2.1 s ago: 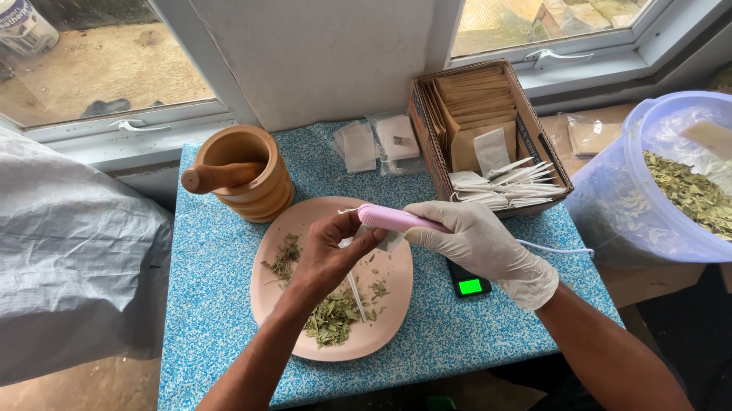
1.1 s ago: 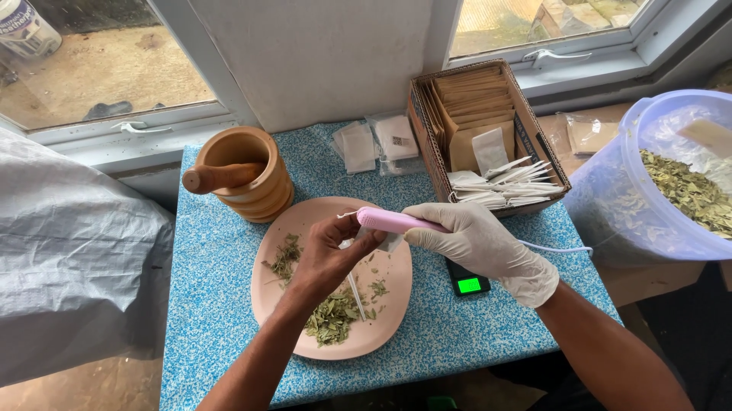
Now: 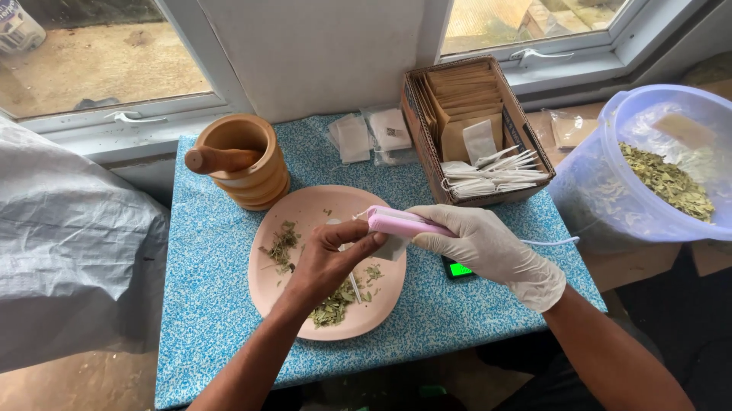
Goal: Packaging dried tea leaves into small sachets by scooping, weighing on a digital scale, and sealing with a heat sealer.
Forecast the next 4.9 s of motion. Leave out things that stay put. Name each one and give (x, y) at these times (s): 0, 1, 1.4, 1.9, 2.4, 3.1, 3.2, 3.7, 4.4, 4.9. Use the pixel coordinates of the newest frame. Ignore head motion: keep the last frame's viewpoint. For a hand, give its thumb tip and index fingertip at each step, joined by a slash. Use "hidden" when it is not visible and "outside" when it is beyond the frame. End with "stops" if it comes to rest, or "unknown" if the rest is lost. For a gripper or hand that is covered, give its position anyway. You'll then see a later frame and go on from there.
pink heat sealer: (416, 226) (531, 249) (523, 249) (517, 249) (524, 255) stops
white tea sachet: (387, 245) (323, 218) (326, 220) (330, 223) (359, 247) (364, 264) (363, 264) (367, 248) (494, 159) hidden
left hand: (389, 236)/(395, 233) (316, 219)/(329, 217) (318, 224)/(330, 221) (325, 227)/(336, 223) (349, 255)/(360, 252) (358, 270)/(366, 266) (359, 270)/(367, 266) (361, 260)/(366, 246) (301, 224)/(308, 218) (294, 222)/(301, 216)
right hand: (407, 240)/(402, 214) (525, 265)/(529, 232) (518, 265)/(532, 239) (508, 264)/(526, 225) (472, 241)/(466, 194) (368, 262)/(347, 209) (368, 258)/(351, 204) (378, 247)/(367, 241) (500, 152)/(492, 157) (469, 147)/(503, 176)

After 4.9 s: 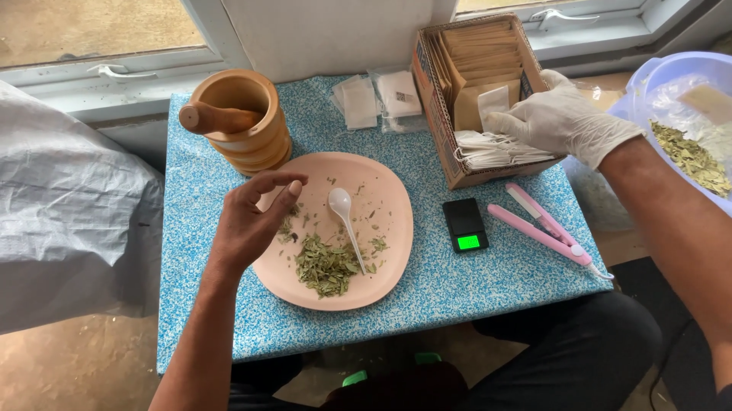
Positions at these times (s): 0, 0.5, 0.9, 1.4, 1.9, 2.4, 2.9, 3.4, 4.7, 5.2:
white tea sachet: (359, 103) (359, 103) (359, 103) (359, 103) (359, 103) (359, 103) (359, 103) (362, 101) (336, 234) (344, 243)
white tea sachet: (493, 105) (495, 108) (495, 114) (509, 135) hidden hidden hidden hidden hidden hidden
left hand: (299, 187)/(306, 181) (291, 203)/(298, 187) (296, 209)/(301, 192) (290, 211)/(296, 193) (283, 209)/(289, 194) (278, 217)/(289, 196) (284, 218)/(289, 206) (282, 218)/(288, 201) (354, 240)/(347, 226) (352, 235)/(355, 235)
right hand: (486, 113)/(518, 145) (492, 93)/(500, 83) (492, 99)/(495, 94) (513, 122)/(504, 127) (484, 127)/(499, 143) (493, 104)/(491, 94) (385, 146)/(378, 136) (374, 129)/(374, 116) (363, 229)/(359, 229) (377, 244)/(362, 218)

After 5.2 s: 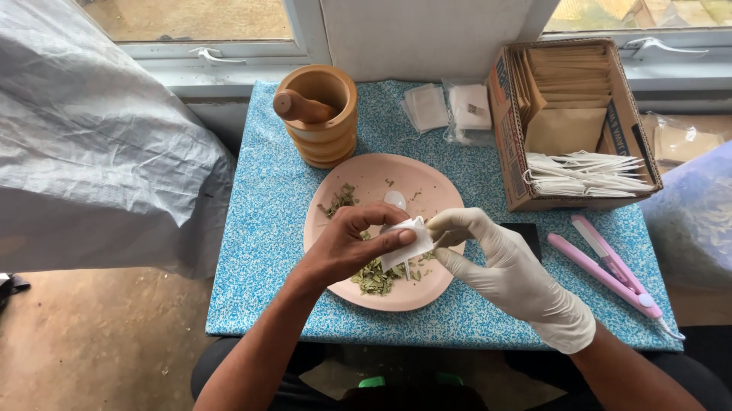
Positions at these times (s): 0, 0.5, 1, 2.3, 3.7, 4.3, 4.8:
white tea sachet: (406, 243) (415, 244) (421, 248) (332, 216) (300, 197) (305, 222) (320, 247)
white plastic spoon: (396, 203) (396, 203) (396, 203) (396, 203) (396, 203) (377, 208) (419, 230)
left hand: (415, 237)/(416, 238) (415, 231)/(429, 240) (415, 232)/(431, 237) (328, 222)/(345, 179) (309, 215)/(296, 162) (314, 237)/(314, 194) (330, 260)/(341, 227)
right hand: (436, 251)/(427, 223) (432, 254)/(432, 230) (437, 245)/(427, 242) (345, 260)/(363, 200) (412, 226)/(423, 231) (416, 219)/(436, 223) (476, 213)/(493, 218)

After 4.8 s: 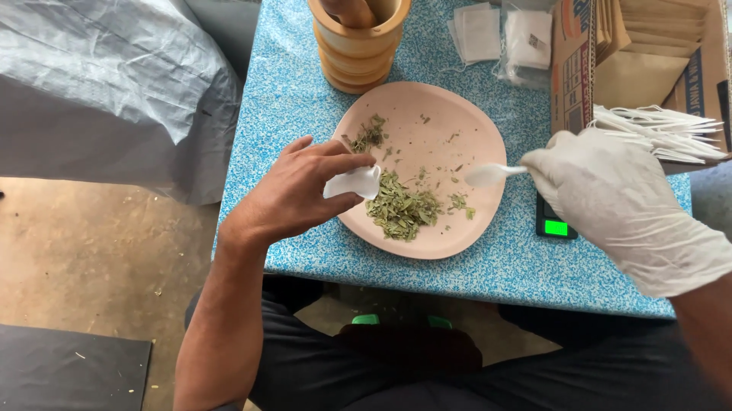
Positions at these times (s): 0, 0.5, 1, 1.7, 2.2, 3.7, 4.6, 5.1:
white tea sachet: (353, 183) (359, 192) (375, 199) (395, 197) (379, 182) (394, 193) (386, 168) (360, 178)
white plastic spoon: (499, 172) (459, 224) (435, 199) (431, 190) (463, 173) (455, 183) (471, 151) (461, 176)
left hand: (361, 198)/(376, 162) (351, 205)/(370, 172) (361, 213)/(372, 186) (381, 207)/(394, 184) (375, 198)/(393, 160) (395, 208)/(417, 165) (386, 189)/(402, 127) (358, 191)/(379, 138)
right hand: (529, 163)/(545, 171) (480, 222)/(477, 217) (463, 195)/(450, 191) (450, 187)/(435, 184) (491, 171)/(473, 169) (479, 181)/(463, 167) (529, 139)/(520, 151) (486, 161)/(479, 171)

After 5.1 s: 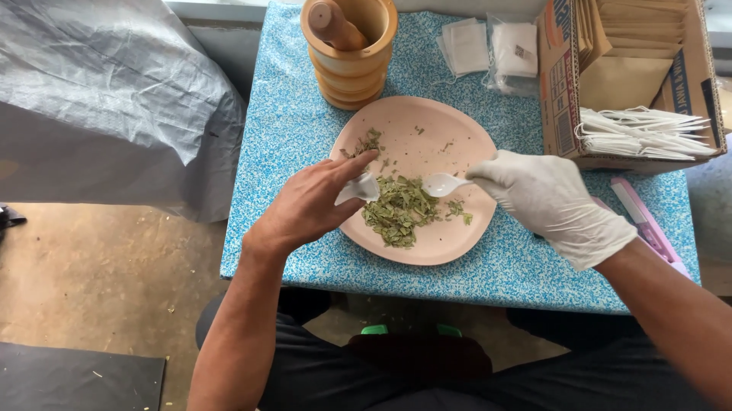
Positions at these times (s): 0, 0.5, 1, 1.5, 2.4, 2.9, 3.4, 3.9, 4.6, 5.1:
white tea sachet: (359, 190) (380, 202) (375, 185) (382, 189) (403, 198) (407, 184) (407, 181) (381, 163) (378, 168) (378, 179)
white plastic spoon: (452, 183) (425, 189) (454, 178) (461, 173) (442, 177) (422, 176) (433, 164) (478, 154) (433, 199) (422, 192)
left hand: (357, 202)/(375, 150) (374, 210)/(397, 151) (379, 202)/(391, 135) (382, 203)/(401, 140) (400, 223)/(418, 153) (385, 182)/(399, 143) (396, 184)/(396, 168) (367, 159)/(364, 152) (372, 178)/(373, 161) (381, 195)/(381, 164)
right hand: (480, 167)/(475, 177) (444, 183)/(434, 180) (479, 172)/(466, 168) (490, 169)/(475, 165) (481, 174)/(457, 163) (485, 162)/(470, 176) (488, 169)/(471, 165) (512, 163)/(506, 143) (461, 190)/(449, 189) (450, 185)/(432, 182)

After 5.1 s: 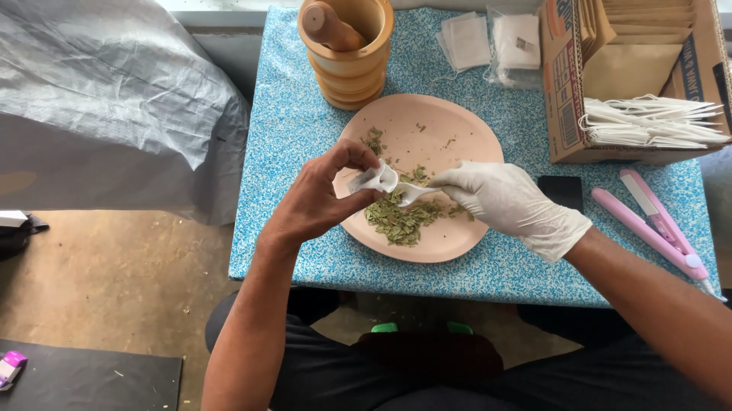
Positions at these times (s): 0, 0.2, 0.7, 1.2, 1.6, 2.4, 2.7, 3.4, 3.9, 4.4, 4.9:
white tea sachet: (375, 179) (373, 180) (380, 193) (388, 194) (402, 200) (422, 193) (432, 182) (408, 136) (454, 174) (576, 187) (579, 203)
white plastic spoon: (422, 191) (426, 183) (457, 179) (433, 180) (426, 177) (453, 175) (477, 158) (472, 156) (528, 182) stops
left hand: (379, 195)/(377, 164) (376, 198)/(384, 143) (394, 209)/(403, 169) (403, 216)/(412, 158) (394, 195)/(412, 151) (409, 190)/(409, 181) (414, 179)/(417, 168) (378, 136)/(379, 127) (426, 163)/(424, 154) (553, 179)/(546, 176) (554, 195)/(549, 173)
right hand: (450, 183)/(432, 181) (454, 175)/(438, 172) (492, 172)/(475, 165) (465, 174)/(451, 166) (458, 162)/(463, 157) (453, 190)/(454, 175) (473, 167)/(459, 154) (485, 194)/(476, 180) (564, 194)/(553, 166) (679, 187)/(667, 174) (699, 204)/(685, 185)

